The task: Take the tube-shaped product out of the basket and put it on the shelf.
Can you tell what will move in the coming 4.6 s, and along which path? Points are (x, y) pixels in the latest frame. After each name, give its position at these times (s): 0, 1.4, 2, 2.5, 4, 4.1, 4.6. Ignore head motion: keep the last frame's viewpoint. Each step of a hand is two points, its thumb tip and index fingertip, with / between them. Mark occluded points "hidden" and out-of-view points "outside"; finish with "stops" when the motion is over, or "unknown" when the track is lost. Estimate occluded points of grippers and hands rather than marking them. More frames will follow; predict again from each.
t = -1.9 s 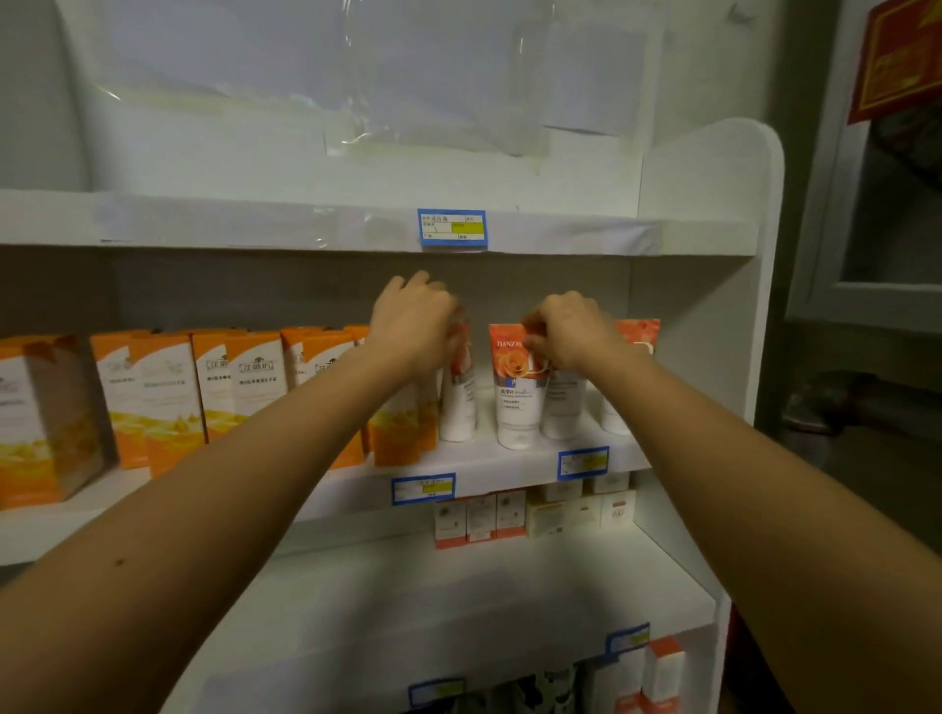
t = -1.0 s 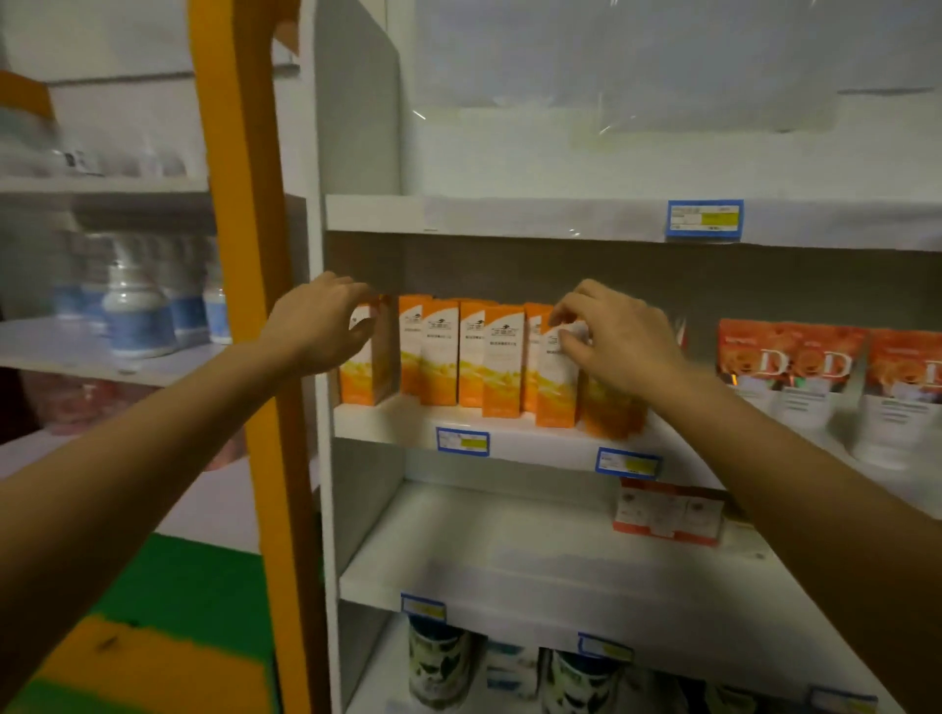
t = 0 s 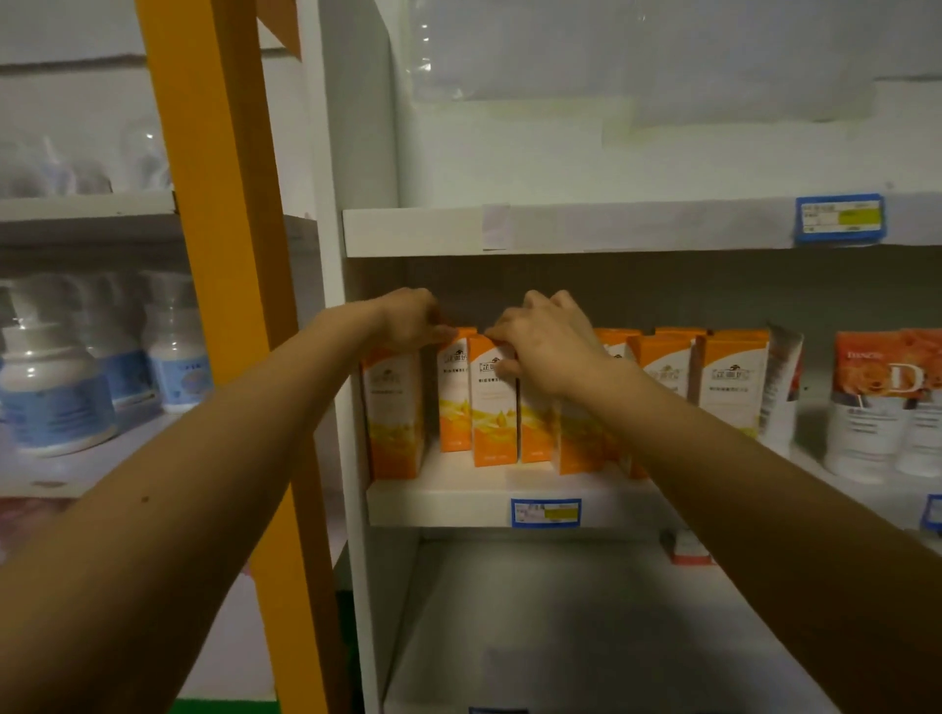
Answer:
orange and white box: (493, 400) (459, 406) (439, 407) stops
orange and white box: (453, 392) (427, 401) hidden hidden hidden hidden hidden
orange and white box: hidden (499, 395) (499, 395) (509, 382) (482, 382) (476, 382) hidden
orange and white box: (536, 420) (536, 420) (536, 420) (536, 394) (520, 385) (503, 391) (486, 397)
left hand: (454, 330)/(446, 336) (431, 312)/(444, 303) (440, 303)/(455, 297) (515, 340)/(506, 337) (475, 316)/(472, 308) (472, 310)/(474, 305) (483, 307)/(492, 306)
right hand: (487, 355)/(483, 330) (455, 359)/(448, 332) (492, 302)/(483, 297) (539, 337)/(542, 322) (506, 341)/(496, 323) (496, 345)/(490, 326) (492, 335)/(485, 309)

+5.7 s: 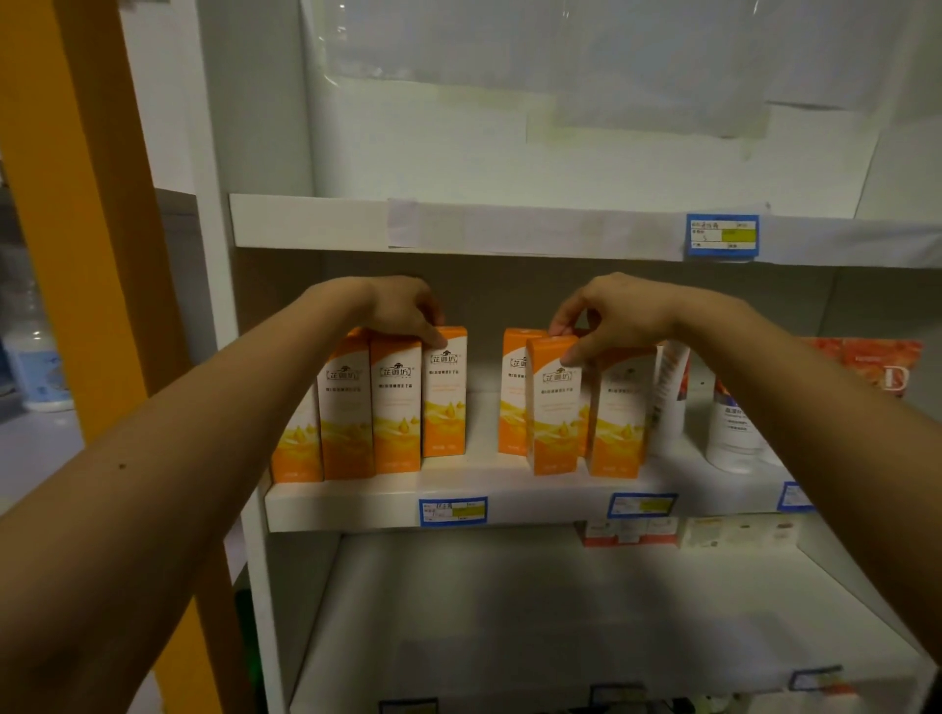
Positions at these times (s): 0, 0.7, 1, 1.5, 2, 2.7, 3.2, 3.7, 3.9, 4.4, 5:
orange and white box: (618, 414) (618, 414) (618, 414) (622, 408) (624, 407) (607, 406) (501, 401) (511, 394) stops
orange and white box: (515, 393) (515, 393) (515, 393) (524, 392) (495, 390) (494, 393) hidden hidden hidden hidden hidden
orange and white box: (555, 406) (443, 405) stops
orange and white box: hidden (578, 398) (578, 398) (578, 398) (578, 398) (578, 398) (578, 398) (578, 398) (590, 393) (571, 388) (546, 389)
orange and white box: hidden hidden hidden (654, 405) (654, 405) (654, 405) (654, 405) (654, 405) (646, 397) (641, 398) (586, 401)
left hand: (447, 342)/(441, 332) (448, 292)/(440, 285) (464, 294)/(460, 300) (528, 343)/(523, 336) (493, 347)/(489, 329) (500, 322)/(486, 317) (488, 304)/(482, 300) (545, 309)/(520, 313) (581, 332)/(568, 326) (570, 342)/(551, 338) (555, 328)/(528, 329)
right hand: (557, 355)/(543, 333) (446, 358)/(443, 335) (467, 333)/(467, 303) (613, 354)/(606, 328) (626, 363)/(620, 323) (597, 363)/(591, 333) (498, 363)/(507, 338) (580, 318)/(570, 317) (624, 329)/(615, 319) (631, 352)/(620, 329) (590, 354)/(571, 332)

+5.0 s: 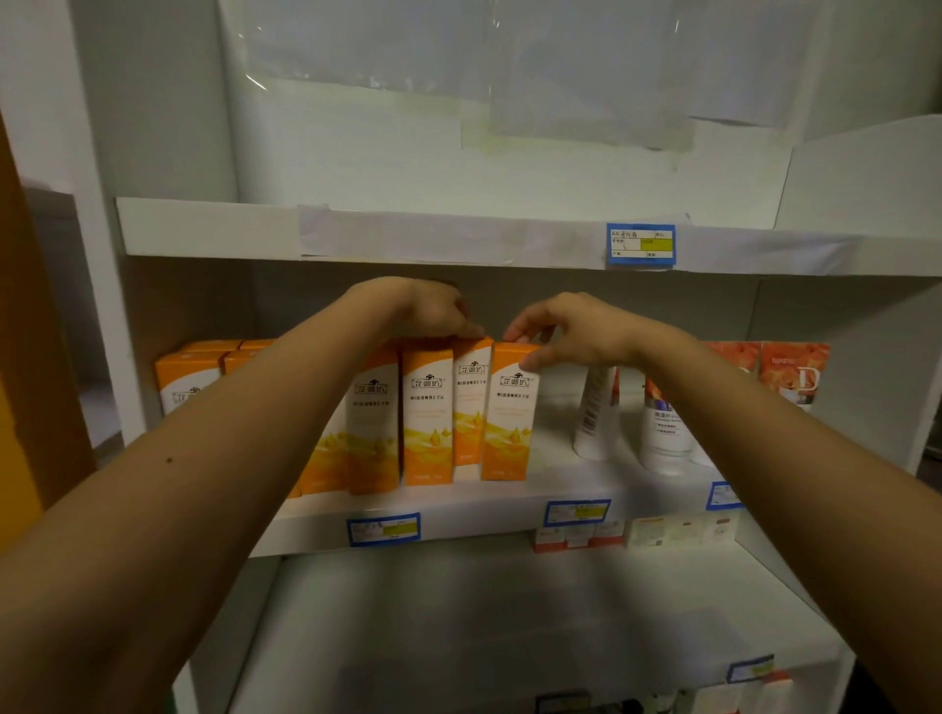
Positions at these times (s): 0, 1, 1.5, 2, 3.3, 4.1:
orange and white box: (471, 400) (465, 346) hidden hidden hidden hidden
orange and white box: (509, 412) (476, 414) (476, 423) stops
red and white tube: (596, 409) (596, 409) (596, 409) (609, 403) (615, 404) (598, 407)
red and white tube: (667, 424) (667, 424) (667, 424) (692, 412) (689, 412) (667, 409)
left hand: (487, 336)/(463, 338) (479, 305)/(464, 302) (530, 317)/(525, 314) (601, 351)/(618, 341) (590, 356)/(596, 333) (580, 354)/(578, 344)
right hand: (520, 363)/(502, 340) (477, 363)/(473, 338) (628, 312)/(625, 310) (693, 350)/(681, 338) (688, 345)/(679, 338) (669, 343)/(660, 337)

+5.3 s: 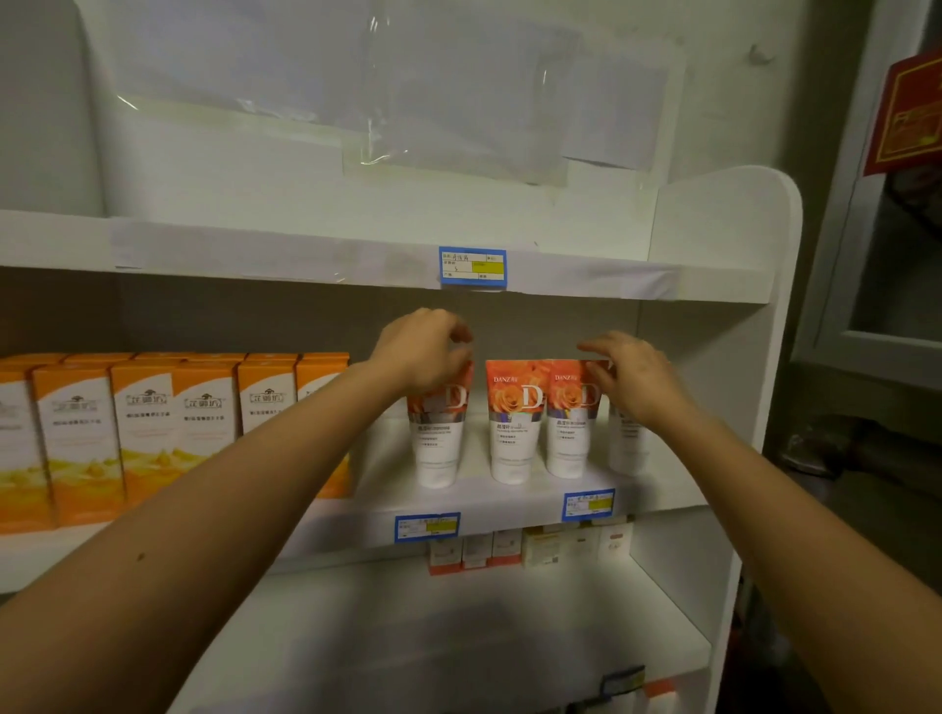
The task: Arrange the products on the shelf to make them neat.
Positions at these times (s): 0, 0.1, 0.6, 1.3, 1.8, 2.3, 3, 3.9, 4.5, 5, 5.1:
orange and white box: (81, 442) (81, 442) (81, 442) (39, 440) (52, 441) (63, 442) (75, 445) (93, 441) stops
orange and white box: (266, 396) (266, 396) (266, 396) (266, 396) (266, 396) (266, 396) (266, 396) (266, 396) (256, 430) stops
orange and white box: (147, 431) (147, 431) (147, 431) (94, 434) (98, 434) (101, 434) (112, 441) (136, 440) (153, 433) stops
orange and white box: (206, 417) (206, 417) (206, 417) (206, 417) (206, 417) (206, 417) (206, 417) (199, 436) stops
left hand: (474, 340)/(471, 327) (464, 332)/(463, 318) (226, 335)/(233, 317) (85, 389)/(110, 336) (74, 389)/(114, 365) (76, 389)/(114, 366) (74, 392)/(114, 364) (155, 382)/(185, 349) (213, 387)/(234, 348) stops
right hand: (587, 362)/(578, 342) (582, 351)/(576, 333) (380, 358)/(375, 346) (129, 391)/(176, 330) (140, 399)/(168, 356) (139, 397)/(169, 364) (135, 393)/(180, 350) (196, 403)/(225, 372) (252, 398)/(273, 367) stops

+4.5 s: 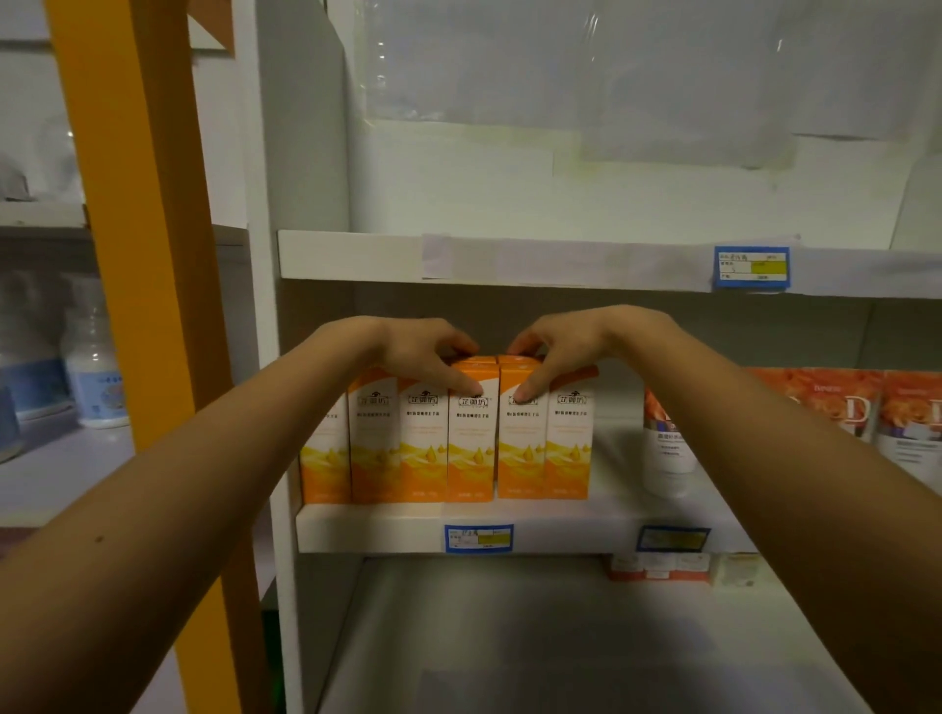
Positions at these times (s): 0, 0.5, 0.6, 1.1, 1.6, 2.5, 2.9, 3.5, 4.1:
orange and white box: (471, 434) (472, 434) (473, 433) (483, 417) stops
orange and white box: (568, 434) (568, 434) (568, 434) (570, 431) (575, 435) (617, 444) stops
red and white tube: (768, 383) (768, 383) (768, 383) (768, 383) (768, 383) (768, 383) (765, 437) (750, 435) (755, 442)
left hand: (482, 388)/(475, 350) (480, 389)/(480, 352) (481, 390)/(480, 353) (525, 375)/(504, 338) (527, 388)/(516, 356) (678, 355)/(660, 351) (672, 362)/(661, 355) (669, 369)/(656, 361) (816, 351)/(797, 348)
right hand: (512, 400)/(509, 369) (511, 396)/(509, 371) (511, 395)/(510, 370) (562, 401)/(548, 371) (561, 405)/(549, 375) (768, 379)/(752, 359) (762, 371)/(754, 362) (750, 373)/(736, 361) outside/(922, 355)

